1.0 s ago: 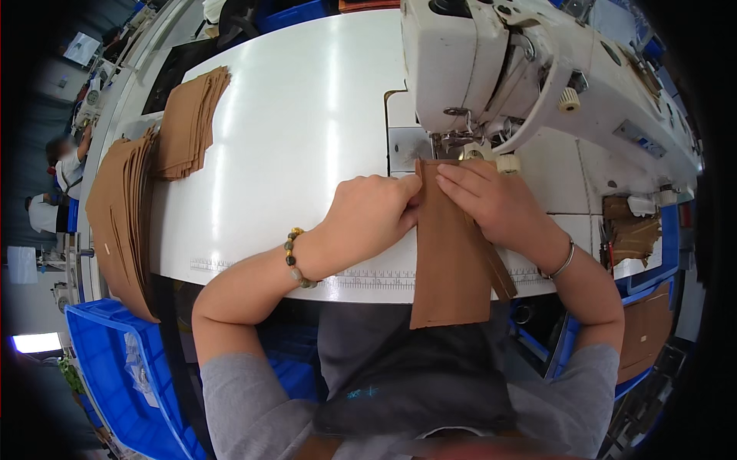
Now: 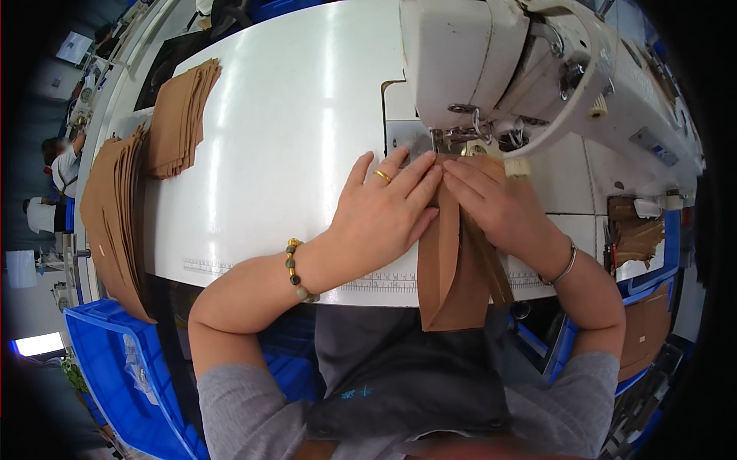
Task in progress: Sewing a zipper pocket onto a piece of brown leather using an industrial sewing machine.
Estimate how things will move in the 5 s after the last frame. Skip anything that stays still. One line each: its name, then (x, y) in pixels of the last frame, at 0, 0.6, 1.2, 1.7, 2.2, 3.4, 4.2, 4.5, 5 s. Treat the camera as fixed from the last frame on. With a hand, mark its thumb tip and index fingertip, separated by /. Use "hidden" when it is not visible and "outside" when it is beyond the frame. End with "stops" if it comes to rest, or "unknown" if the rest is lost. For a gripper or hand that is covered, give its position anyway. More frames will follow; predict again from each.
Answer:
brown rectangular pocket fabric: (451, 244) (463, 233) (462, 224) (468, 218) (471, 230) (470, 237) (469, 243) stops
brown zipper with gold teeth: (486, 255) (499, 251) (493, 300) (482, 349) (457, 231) (451, 231) (446, 232) (445, 228) (450, 233)
left hand: (425, 210)/(437, 166) (416, 243)/(438, 208) (411, 284)/(423, 265) (437, 240)/(439, 176) (433, 247)/(432, 187) (425, 250)/(429, 179) (432, 247)/(431, 170) (433, 245)/(430, 165) (438, 252)/(438, 172)
right hand: (465, 198)/(453, 176) (469, 189)/(449, 164) (455, 315)/(442, 287) (472, 319)/(449, 303) (461, 205)/(444, 182) (456, 209)/(445, 186) (454, 215)/(443, 180) (451, 217)/(442, 180) (458, 220)/(451, 186)

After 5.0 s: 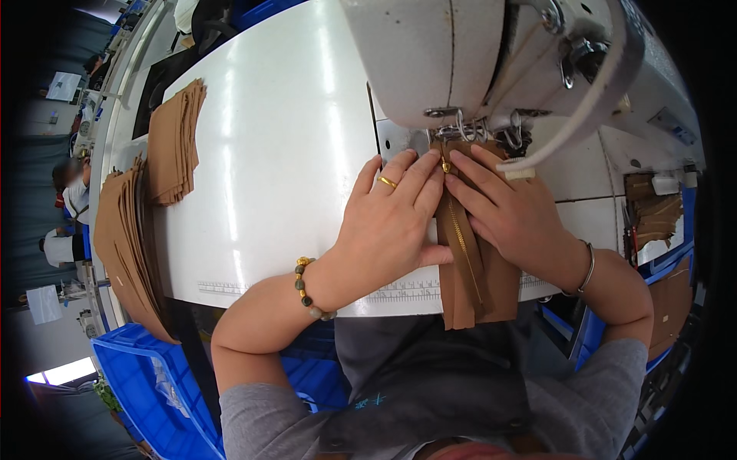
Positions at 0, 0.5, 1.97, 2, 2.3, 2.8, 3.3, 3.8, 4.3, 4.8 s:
brown rectangular pocket fabric: (480, 244) (481, 235) (485, 214) (484, 214) (485, 216) (486, 244) (480, 218) stops
brown zipper with gold teeth: (458, 232) (460, 223) (452, 217) (453, 216) (453, 219) (453, 221) (460, 214) (460, 213) (460, 209) (454, 216)
large brown leather panel: (119, 253) (119, 253) (119, 253) (119, 253) (119, 253) (119, 253) (119, 253) (119, 258) (118, 258) (156, 260)
left hand: (448, 252)/(438, 169) (446, 239)/(437, 156) (439, 290)/(455, 257) (440, 290)/(457, 258) (441, 293)/(456, 262) (443, 305)/(463, 268) (229, 275)/(215, 257) (140, 275)/(140, 272) (142, 277)/(140, 275) (191, 276)/(178, 228)
right hand: (467, 216)/(454, 181) (465, 204)/(451, 169) (467, 307)/(460, 304) (467, 308)/(461, 305) (459, 322)/(464, 312) (452, 229)/(443, 170) (460, 251)/(452, 160) (464, 244)/(452, 157) (464, 243)/(453, 157) (458, 247)/(450, 163)

